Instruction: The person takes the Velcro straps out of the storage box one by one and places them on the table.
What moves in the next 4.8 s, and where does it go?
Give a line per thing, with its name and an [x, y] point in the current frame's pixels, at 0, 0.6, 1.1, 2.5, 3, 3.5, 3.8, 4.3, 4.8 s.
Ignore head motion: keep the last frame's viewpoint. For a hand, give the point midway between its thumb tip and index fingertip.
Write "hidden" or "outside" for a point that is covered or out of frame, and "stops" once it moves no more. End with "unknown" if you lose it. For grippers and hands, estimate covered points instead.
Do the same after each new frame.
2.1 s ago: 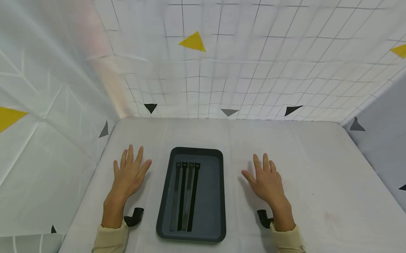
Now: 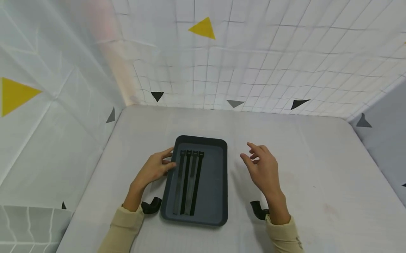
right hand: [248, 150] [235, 146] [221, 143] [207, 147] [208, 146] [205, 148] [205, 149] [205, 151] [204, 154]

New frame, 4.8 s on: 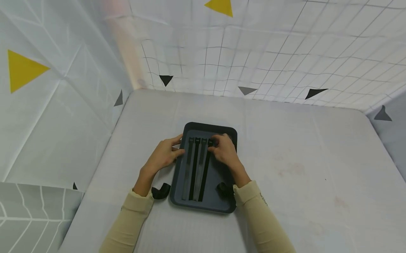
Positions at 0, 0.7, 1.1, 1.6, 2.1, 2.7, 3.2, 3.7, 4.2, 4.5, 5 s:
black Velcro strap: [206, 171] [204, 170] [203, 170] [204, 168] [208, 167] [213, 166] [218, 167] [223, 168] [229, 169] [232, 170] [238, 171]
right hand: [213, 143] [214, 143] [214, 142] [216, 140] [218, 136] [224, 132] [228, 133] [233, 134] [236, 135] [240, 135] [245, 136]

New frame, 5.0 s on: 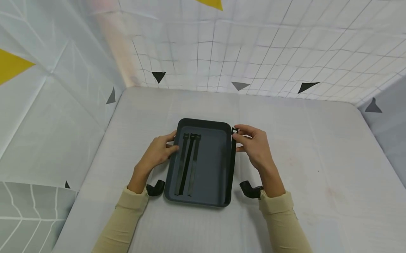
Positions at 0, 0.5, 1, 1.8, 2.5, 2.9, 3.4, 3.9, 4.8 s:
black Velcro strap: [232, 165] [238, 167] [241, 166] [242, 168] [242, 168] stops
right hand: [237, 131] [243, 133] [247, 134] [250, 136] stops

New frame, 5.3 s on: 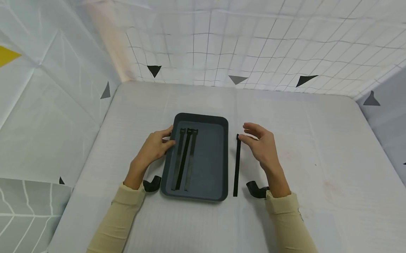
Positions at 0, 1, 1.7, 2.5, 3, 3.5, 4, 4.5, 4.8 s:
right hand: [246, 130] [234, 128] [224, 131] [218, 128] [213, 127] [204, 127] [202, 127] stops

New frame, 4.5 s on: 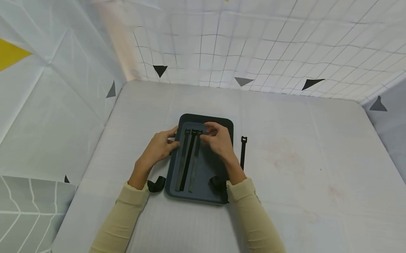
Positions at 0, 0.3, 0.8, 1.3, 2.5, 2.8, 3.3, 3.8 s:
dark gray glossy Velcro strap: [195, 162] [195, 162] [195, 162] [195, 161] [200, 162] [201, 161] [202, 159] [204, 157]

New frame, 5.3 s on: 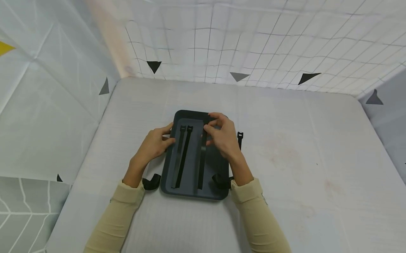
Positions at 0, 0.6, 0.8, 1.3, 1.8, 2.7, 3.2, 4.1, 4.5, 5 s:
dark gray glossy Velcro strap: [203, 153] [206, 153] [208, 153] [211, 152] [214, 153] [221, 154] [224, 155] [230, 159] [236, 161] [239, 161]
right hand: [210, 120] [214, 120] [216, 120] [218, 120] [222, 121] [231, 122] [233, 123] [237, 128] [243, 130] [246, 130]

